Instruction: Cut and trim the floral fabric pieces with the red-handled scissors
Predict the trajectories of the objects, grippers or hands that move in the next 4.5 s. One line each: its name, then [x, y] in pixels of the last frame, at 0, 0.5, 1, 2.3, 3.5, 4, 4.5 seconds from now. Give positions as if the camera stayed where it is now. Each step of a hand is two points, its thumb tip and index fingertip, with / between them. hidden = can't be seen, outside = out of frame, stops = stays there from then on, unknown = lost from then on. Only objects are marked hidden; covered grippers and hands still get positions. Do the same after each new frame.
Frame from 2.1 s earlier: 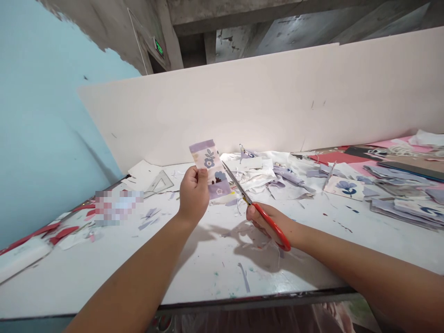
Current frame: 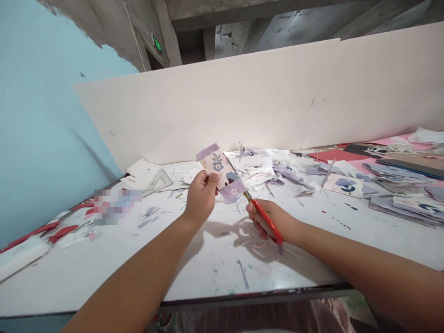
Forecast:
red-handled scissors: [253, 201] [257, 201] hidden [271, 190] [281, 177] [282, 179] [278, 151]
purple and cream floral fabric strip: [221, 173] [230, 178] [232, 180] [254, 204] [240, 192] [242, 176] [245, 164]
left hand: [216, 173]/[217, 183] [225, 177]/[224, 189] [227, 179]/[227, 190] [168, 178]/[164, 172] [229, 204]/[228, 193] [243, 184]/[248, 192] [246, 168]/[246, 168]
right hand: [243, 203]/[250, 214] [250, 201]/[259, 218] unknown

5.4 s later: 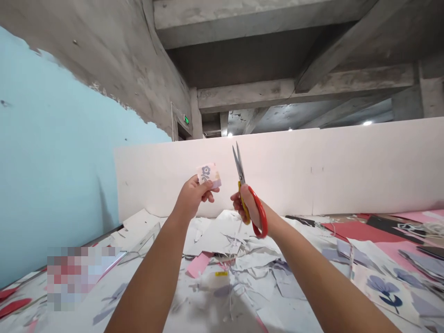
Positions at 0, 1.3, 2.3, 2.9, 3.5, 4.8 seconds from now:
red-handled scissors: [246, 188] [238, 212] [237, 215] [237, 214] [238, 213] [235, 208]
purple and cream floral fabric strip: [209, 176] [199, 180] [203, 184] [206, 185] stops
left hand: [214, 179]/[211, 181] [204, 186]/[203, 186] [208, 190]/[207, 190] [212, 192]/[211, 193] [213, 193]/[211, 193] [211, 194]/[208, 195]
right hand: [240, 184]/[232, 199] [227, 209]/[235, 235] [223, 210]/[236, 235] [225, 207]/[235, 236] [224, 208]/[235, 236] [226, 206]/[234, 227]

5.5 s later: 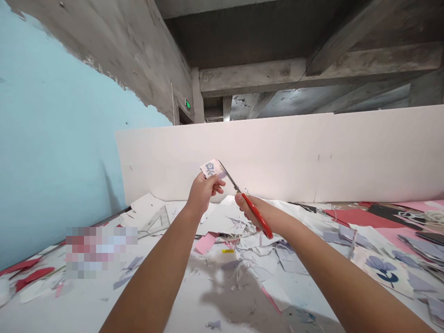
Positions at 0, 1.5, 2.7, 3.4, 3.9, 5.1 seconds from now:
red-handled scissors: [243, 195] [261, 179] [271, 172] [271, 170] [257, 186] [253, 198]
purple and cream floral fabric strip: [213, 169] [237, 183] [241, 199] [228, 196] [219, 190] [215, 189]
left hand: [218, 175]/[217, 176] [236, 196]/[239, 182] [241, 197]/[238, 198] [232, 188]/[231, 190] [223, 183]/[221, 186] [215, 179]/[210, 187]
right hand: [233, 192]/[242, 213] [253, 173]/[253, 190] [252, 185]/[256, 187] [255, 176]/[254, 180] [248, 194]/[255, 198] [246, 196]/[257, 218]

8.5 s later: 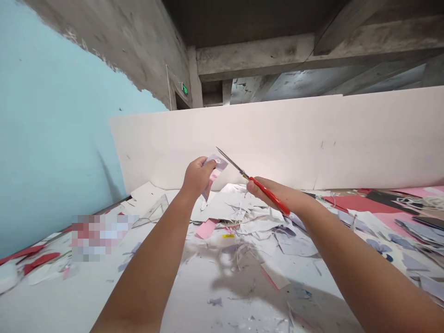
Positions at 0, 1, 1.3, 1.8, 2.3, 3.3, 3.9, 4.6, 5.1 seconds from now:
red-handled scissors: [251, 179] [252, 181] [252, 181] [249, 179] [251, 182] [250, 179] [266, 166] [264, 164] [263, 161]
purple and cream floral fabric strip: [214, 174] [215, 174] [215, 173] [215, 173] [215, 173] [216, 174] [237, 187] [235, 189] [234, 193]
left hand: [213, 163]/[210, 171] [214, 164]/[212, 172] [215, 164]/[211, 172] [214, 163]/[212, 171] [214, 164]/[210, 172] [215, 164]/[210, 172] [242, 191]/[238, 178] [237, 178]/[230, 187] [236, 178]/[232, 181]
right hand: [245, 184]/[259, 196] [243, 183]/[253, 200] [243, 182]/[255, 201] [240, 181]/[253, 198] [245, 183]/[257, 199] [239, 182]/[258, 195] [242, 182]/[261, 177] [245, 181]/[259, 177] [244, 184]/[257, 178]

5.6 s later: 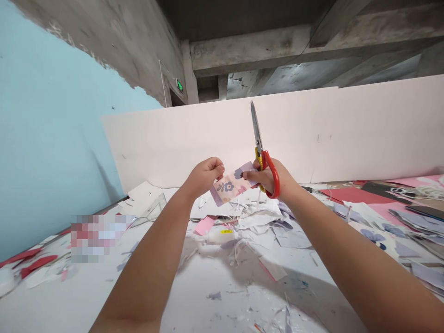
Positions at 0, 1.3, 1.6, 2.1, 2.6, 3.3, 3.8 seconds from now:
red-handled scissors: [262, 154] [265, 153] [261, 156] [236, 176] [232, 184] stops
purple and cream floral fabric strip: [234, 183] [233, 173] [227, 165] [206, 153] [207, 158] [211, 163] [210, 163]
left hand: [224, 169]/[221, 174] [227, 171]/[222, 173] [229, 162]/[228, 167] [207, 154]/[205, 160] [208, 159]/[208, 165] [210, 163]/[210, 168] [211, 162]/[210, 166]
right hand: [244, 176]/[258, 171] [244, 173]/[260, 169] [235, 168]/[247, 172] [224, 184]/[235, 193] [226, 181]/[225, 198] [225, 182]/[225, 201] [224, 183]/[228, 204]

